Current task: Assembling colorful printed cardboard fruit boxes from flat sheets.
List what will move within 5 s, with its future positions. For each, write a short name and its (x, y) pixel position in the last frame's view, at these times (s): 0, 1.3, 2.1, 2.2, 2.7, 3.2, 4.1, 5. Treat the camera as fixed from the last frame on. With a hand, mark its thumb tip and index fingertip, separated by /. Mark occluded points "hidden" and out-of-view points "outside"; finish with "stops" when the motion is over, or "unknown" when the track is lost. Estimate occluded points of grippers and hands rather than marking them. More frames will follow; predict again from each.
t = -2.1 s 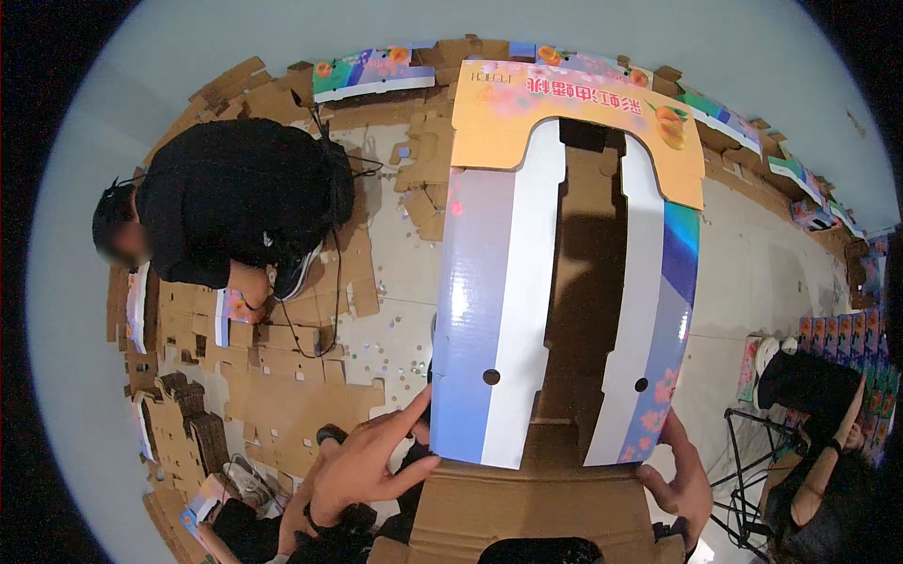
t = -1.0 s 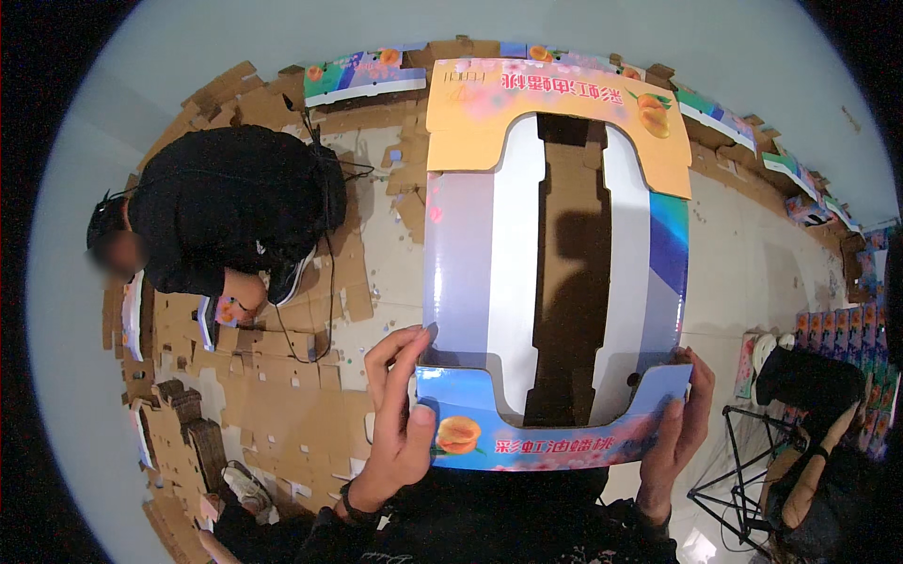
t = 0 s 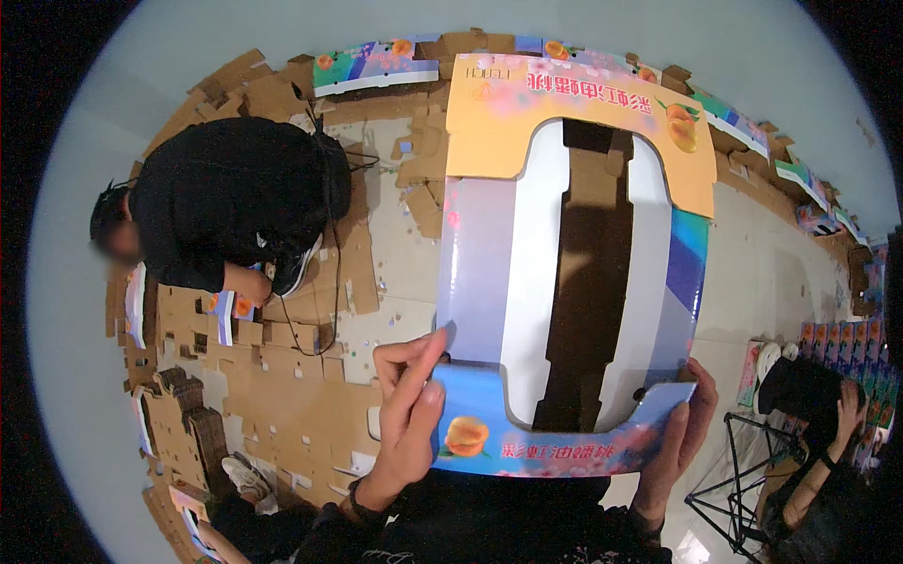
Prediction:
colorful printed cardboard fruit box: (576, 268) (682, 312) (861, 443) stops
colorful printed cardboard fruit box: hidden (531, 175) (531, 175) (531, 175) (530, 169) (514, 118) (599, 293) (553, 332)
left hand: (437, 390)/(437, 336) (478, 377)/(486, 354) (410, 393)/(418, 395) (412, 389)/(420, 389) (425, 400)/(435, 395) (424, 378)/(432, 376) (397, 404)/(402, 396) (574, 383)/(599, 357)
right hand: (685, 403)/(693, 364) (670, 356)/(706, 335) (635, 269)/(658, 260) (634, 267)/(662, 254) (638, 245)/(646, 251) (720, 187)/(704, 195) (600, 393)/(595, 356) (488, 472)/(485, 447)

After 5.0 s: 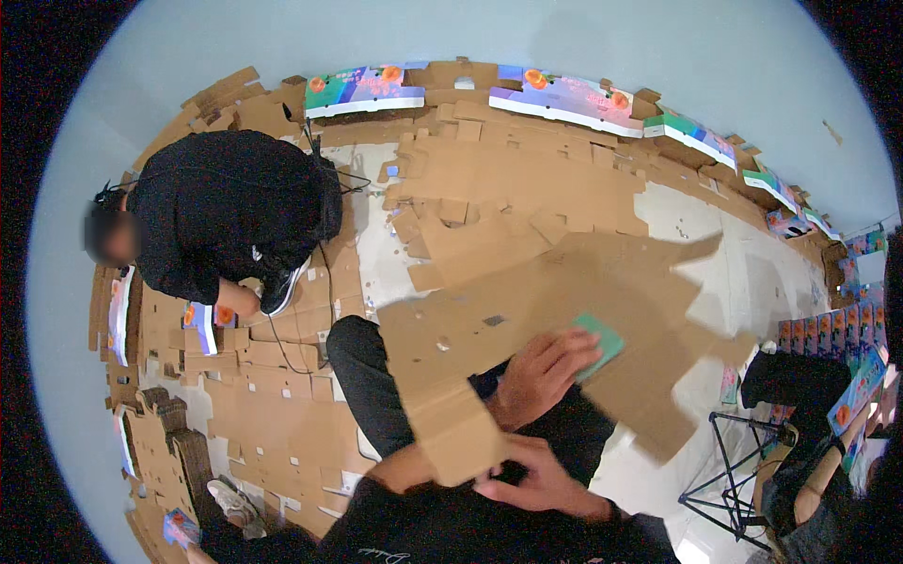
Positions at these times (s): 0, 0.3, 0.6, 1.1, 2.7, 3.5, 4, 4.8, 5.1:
colorful printed cardboard fruit box: (543, 331) (498, 371) (498, 369) (497, 370) (494, 370) (501, 369) (498, 367) (503, 364) (501, 359)
left hand: (566, 379)/(588, 351) (456, 474)/(463, 448) (447, 464)/(433, 437) (449, 494)/(446, 464) (426, 453)/(404, 413) (456, 451)/(472, 414) (429, 457)/(465, 423) (437, 378)/(436, 364) (439, 374)/(450, 366)
right hand: (490, 469)/(486, 445) (610, 458)/(609, 453) (603, 453)/(606, 450) (608, 452)/(613, 434) (586, 451)/(618, 406) (567, 447)/(544, 408) (583, 466)/(550, 428) (576, 375)/(572, 361) (572, 370)/(568, 362)

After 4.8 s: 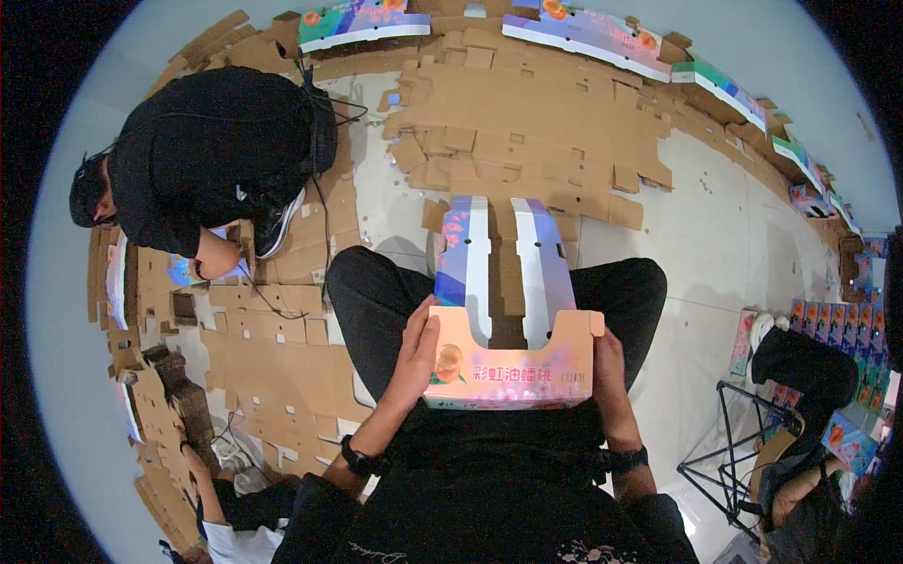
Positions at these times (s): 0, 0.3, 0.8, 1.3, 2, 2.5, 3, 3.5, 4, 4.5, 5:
colorful printed cardboard fruit box: (508, 307) (507, 302) (507, 297) (514, 237) (522, 287) (535, 165) (517, 304) (501, 327) (504, 309) (505, 304) (505, 278)
left hand: (433, 322)/(434, 306) (436, 317)/(450, 308) (437, 313)/(439, 295) (441, 343)/(433, 297) (408, 250)/(407, 224) (326, 173)/(391, 123) (454, 286)/(464, 241) (466, 339)/(476, 314) (402, 372)/(386, 341) (449, 385)/(432, 338) (451, 338)/(445, 299)
right hand: (588, 326)/(584, 309) (585, 320)/(580, 310) (579, 317)/(576, 303) (590, 342)/(621, 282) (689, 325)/(720, 259) (532, 331)/(605, 222) (606, 307)/(603, 271) (557, 369)/(567, 325) (603, 381)/(618, 344) (566, 385)/(593, 340) (559, 336)/(575, 320)

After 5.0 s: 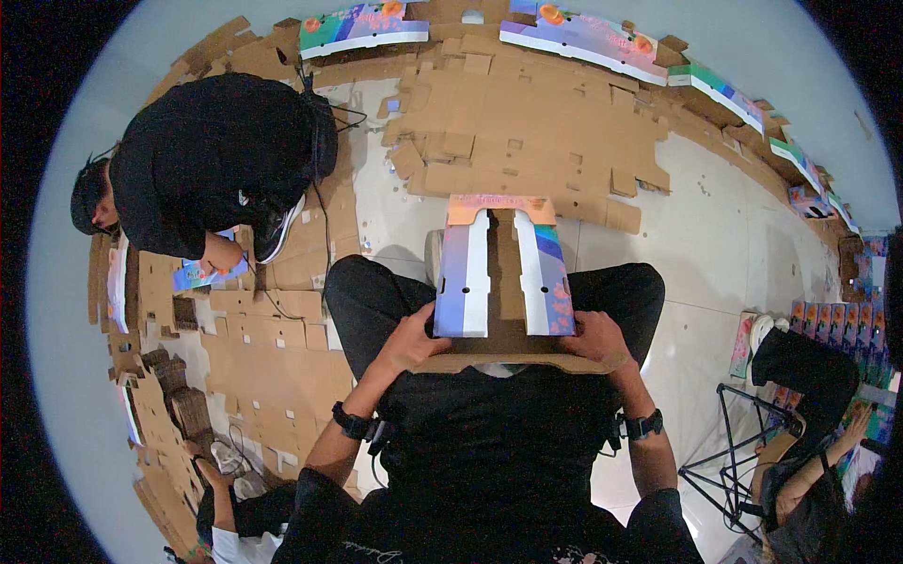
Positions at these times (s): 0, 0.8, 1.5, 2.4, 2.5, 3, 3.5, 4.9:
colorful printed cardboard fruit box: (504, 282) (504, 281) (500, 280) (500, 278) (500, 278) (501, 278) (501, 278) (613, 201)
left hand: (450, 341)/(444, 303) (452, 307)/(436, 286) (455, 306)/(441, 293) (436, 275)/(445, 273) (435, 272)/(443, 268) (438, 281)/(437, 268) (449, 283)/(449, 271) (571, 387)/(524, 302)
right hand: (558, 339)/(574, 324) (578, 310)/(577, 299) (560, 290)/(556, 291) (563, 280)/(565, 276) (563, 280)/(564, 277) (561, 285)/(560, 274) (561, 289)/(560, 277) (560, 378)/(648, 308)

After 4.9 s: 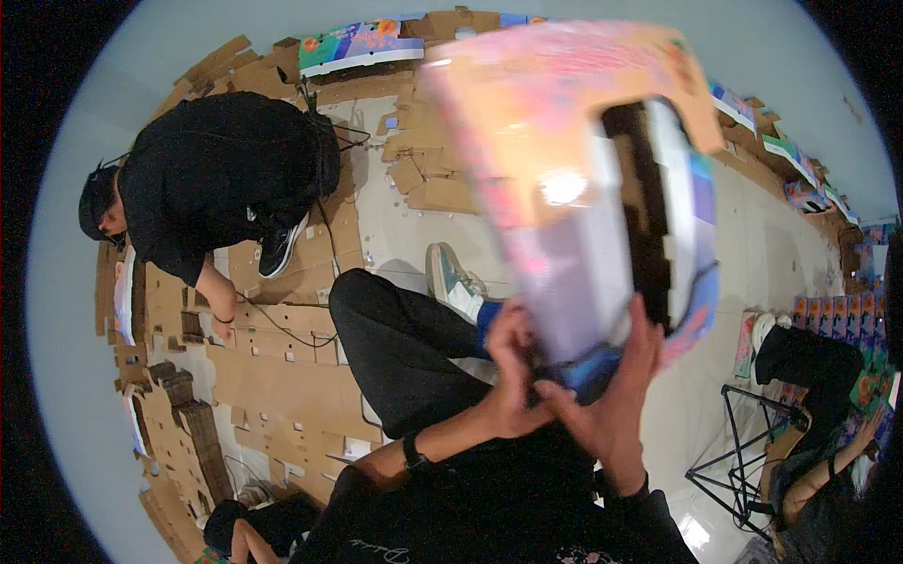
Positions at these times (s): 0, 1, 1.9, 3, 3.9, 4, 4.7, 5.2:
colorful printed cardboard fruit box: (593, 204) (688, 345) stops
colorful printed cardboard fruit box: (430, 155) (430, 155) (430, 155) (539, 192) (492, 312) (484, 326) stops
left hand: (567, 389)/(517, 307) (394, 408)/(397, 395) (384, 345)/(379, 327) (451, 384)/(453, 367) (469, 418)/(479, 385) (454, 437)/(465, 406) (451, 438)/(453, 400) (446, 439)/(455, 421)
right hand: (556, 380)/(638, 307) (677, 321)/(702, 313) (628, 223)/(634, 231) (651, 355)/(616, 340) (696, 553)/(650, 558) (721, 559)/outside (616, 408)/(621, 389) (610, 424)/(617, 415)

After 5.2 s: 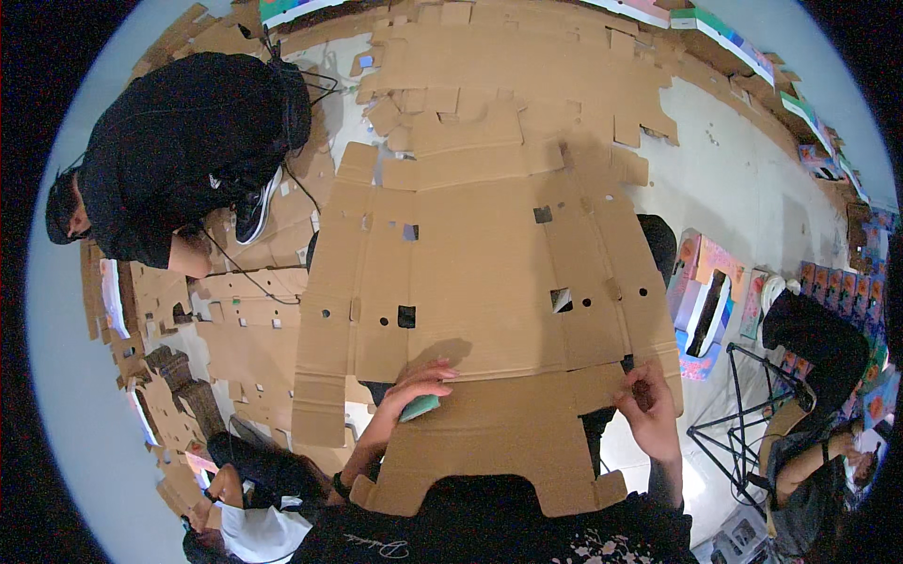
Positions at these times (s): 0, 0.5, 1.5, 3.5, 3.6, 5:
colorful printed cardboard fruit box: (480, 282) (479, 291) (483, 286) (508, 281) (507, 279) (501, 273)
left hand: (441, 413)/(450, 393) (433, 432)/(444, 414) (404, 386)/(396, 358) (424, 324)/(417, 295) (418, 313)/(402, 276) (426, 288)/(429, 271)
right hand: (618, 395)/(626, 385) (613, 424)/(633, 412) (629, 372)/(654, 323) (572, 323)/(588, 286) (577, 312)/(600, 276) (571, 295)/(571, 271)

